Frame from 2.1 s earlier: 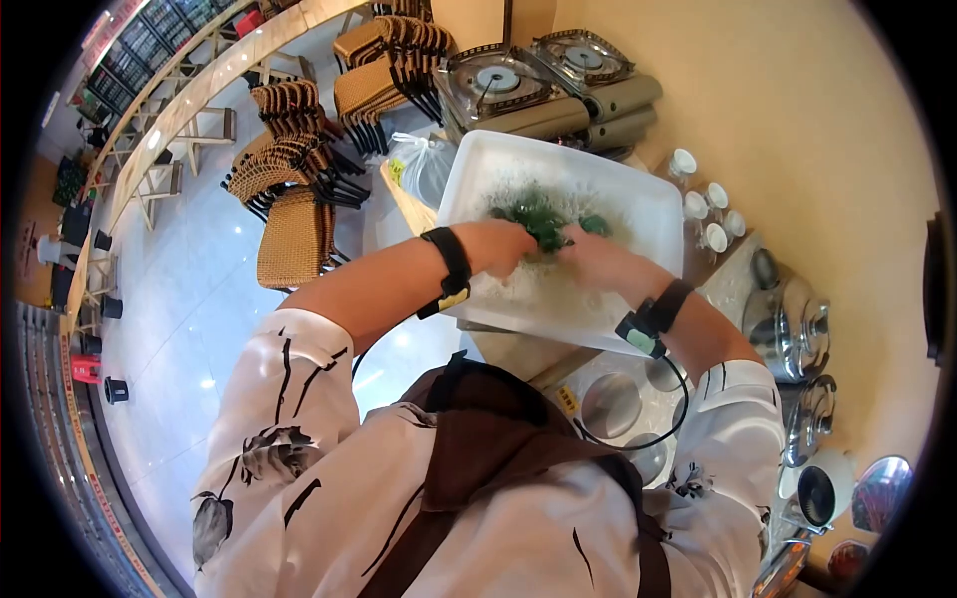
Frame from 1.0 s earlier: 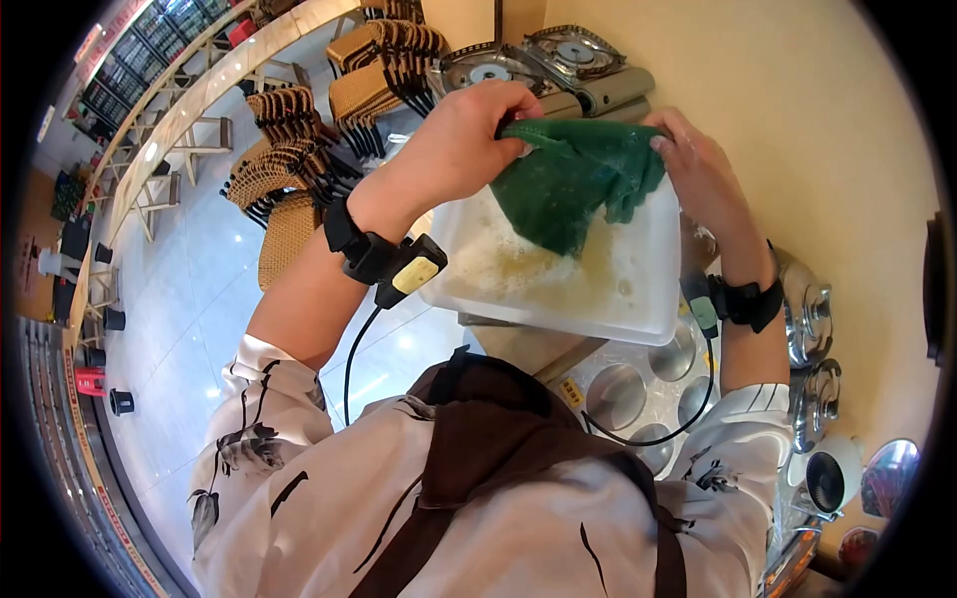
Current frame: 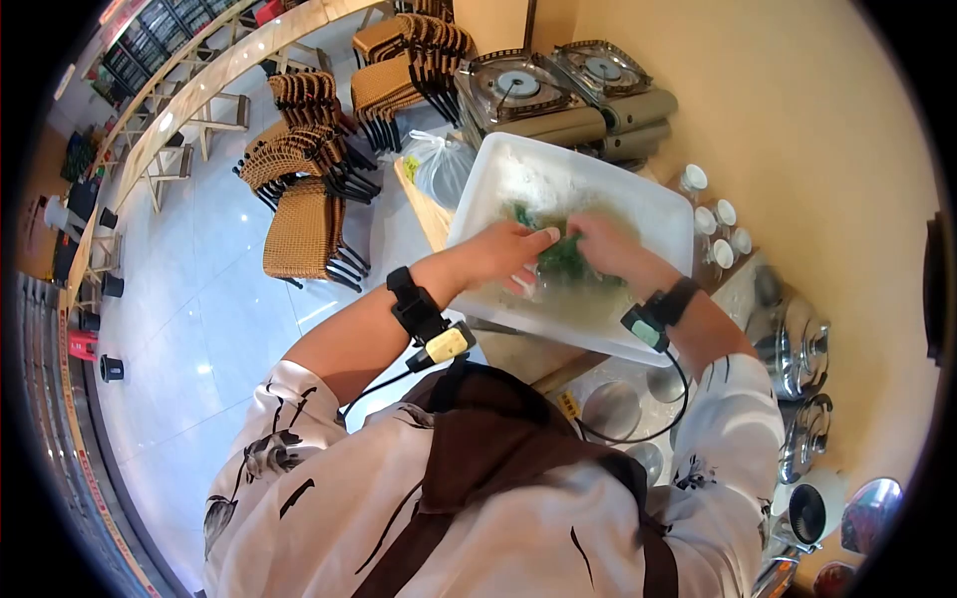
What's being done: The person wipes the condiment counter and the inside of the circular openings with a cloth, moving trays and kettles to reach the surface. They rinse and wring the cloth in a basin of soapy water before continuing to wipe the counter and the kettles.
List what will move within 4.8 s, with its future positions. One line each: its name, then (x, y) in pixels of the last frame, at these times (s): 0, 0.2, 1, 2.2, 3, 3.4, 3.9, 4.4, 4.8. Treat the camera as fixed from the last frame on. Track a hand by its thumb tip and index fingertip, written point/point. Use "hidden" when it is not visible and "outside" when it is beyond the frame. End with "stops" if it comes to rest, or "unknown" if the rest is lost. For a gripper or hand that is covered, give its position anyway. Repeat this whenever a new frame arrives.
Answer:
green cloth: (561, 254) (574, 220) (601, 220) (570, 229) (578, 239) (592, 227) (584, 231) (585, 217) (589, 219)
left hand: (559, 229)/(538, 245) (549, 202)/(551, 246) (604, 174)/(621, 191) (585, 208)/(598, 211) (565, 241)/(570, 218) (573, 219)/(583, 199) (602, 256)/(600, 267) (580, 255)/(562, 242) (577, 230)/(582, 197)
right hand: (582, 245)/(570, 233) (607, 188)/(598, 171) (592, 231)/(571, 229) (599, 262)/(598, 216) (586, 239)/(584, 219) (572, 249)/(578, 230) (612, 213)/(595, 192) (600, 218)/(594, 195) (580, 237)/(587, 210)

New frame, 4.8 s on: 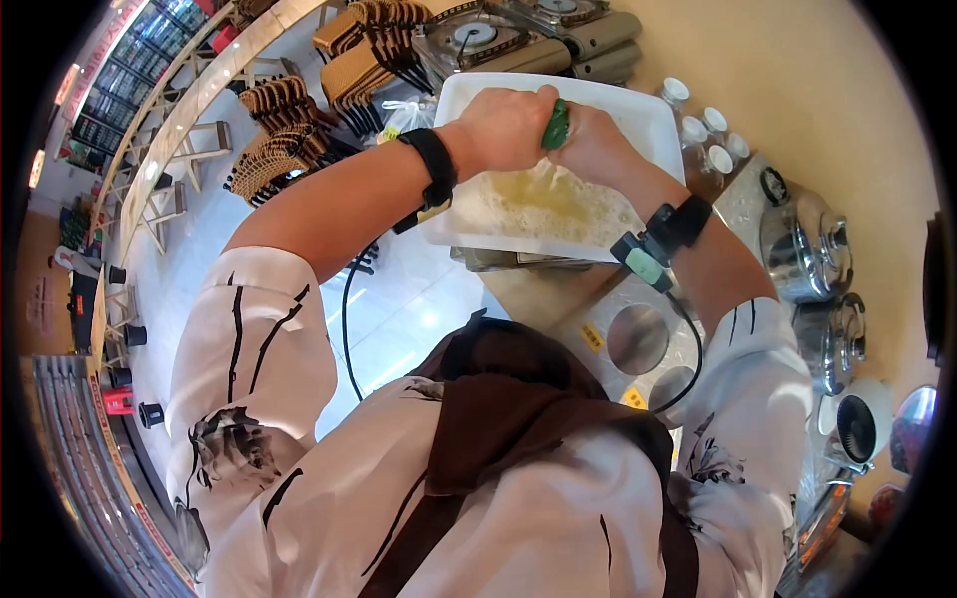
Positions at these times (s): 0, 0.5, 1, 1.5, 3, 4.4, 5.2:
green cloth: (556, 126) (614, 151) (618, 377) (652, 444) (632, 379) (638, 421) (633, 416)
left hand: (545, 137)/(542, 104) (636, 153)/(601, 112) (622, 334)/(615, 329) (633, 408)/(640, 404) (549, 396)/(549, 384) (539, 354)/(542, 343) (531, 376)/(536, 364)
right hand: (553, 146)/(554, 120) (644, 123)/(646, 101) (638, 392)/(643, 365) (680, 463)/(691, 448) (614, 412)/(624, 390) (651, 415)/(661, 410) (645, 399)/(650, 395)

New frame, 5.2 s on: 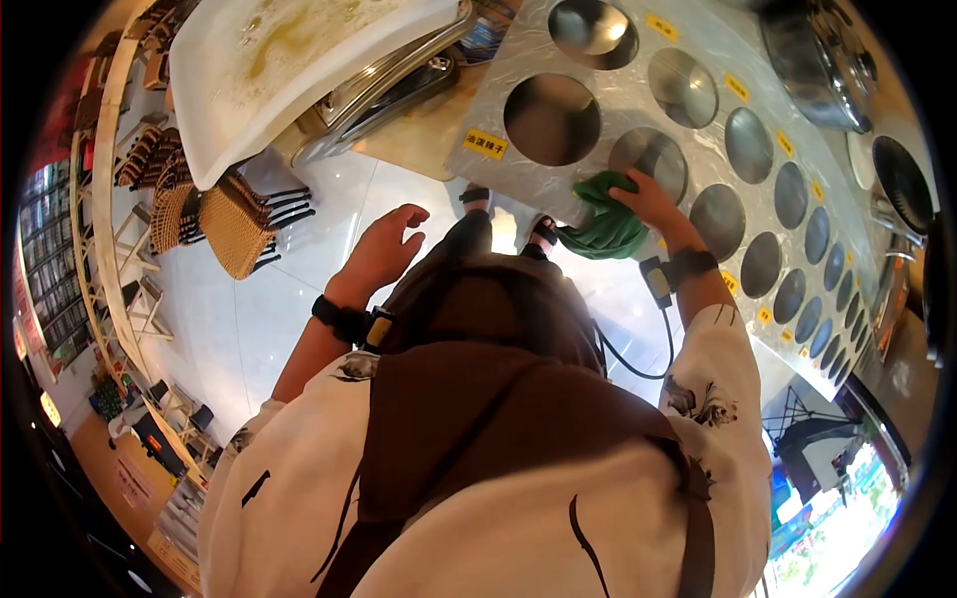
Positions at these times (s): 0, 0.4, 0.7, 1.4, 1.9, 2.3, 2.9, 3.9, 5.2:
green cloth: (606, 217) (572, 196) (633, 213) (516, 50) outside (712, 25) outside hidden outside
left hand: (419, 233)/(422, 215) (414, 244)/(413, 227) (424, 235)/(424, 218) (377, 197)/(377, 184) (396, 226)/(393, 213) (481, 188)/(475, 175) (668, 33)/(681, 15) outside unknown
right hand: (608, 190)/(616, 183) (574, 155)/(611, 142) (616, 247)/(602, 221) (490, 86)/(476, 55) outside (757, 30)/(772, 28) outside unknown

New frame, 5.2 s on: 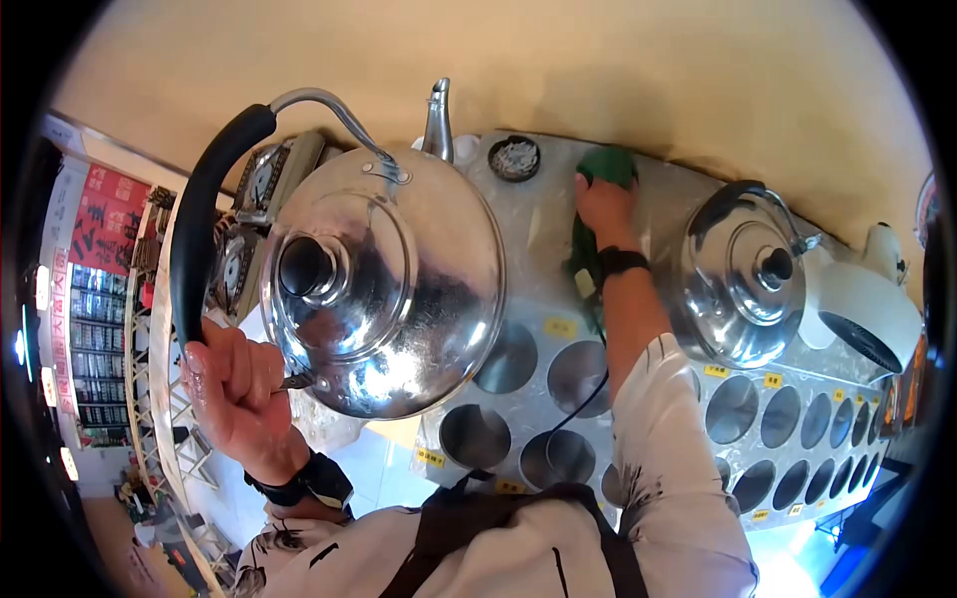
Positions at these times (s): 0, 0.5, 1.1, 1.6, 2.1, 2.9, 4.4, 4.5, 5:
green cloth: (601, 194) (639, 303) (665, 437) (748, 409) (792, 318) (784, 311) (786, 352) (789, 347) (789, 372)
steel kettle with black handle: (381, 281) (437, 272) (581, 220) (572, 219) (653, 245) stops
steel kettle with black handle: (740, 280) (740, 280) (740, 280) (740, 280) (729, 275) (733, 357) (761, 277) (757, 274) (736, 260)
left hand: (186, 336)/(216, 370) (280, 278)/(300, 321) (511, 168)/(510, 204) (513, 179)/(499, 183) (729, 212)/(709, 168) (776, 364)/(768, 364) (794, 255)/(784, 263) (792, 244)/(782, 253) (748, 262)/(734, 235)
right hand: (578, 177)/(595, 165) (501, 309)/(495, 277) (688, 434)/(694, 414) (763, 412)/(774, 394) (768, 332)/(782, 315) (768, 327)/(781, 308) (784, 372)/(798, 350) (783, 373)/(798, 350) (804, 383)/(812, 363)

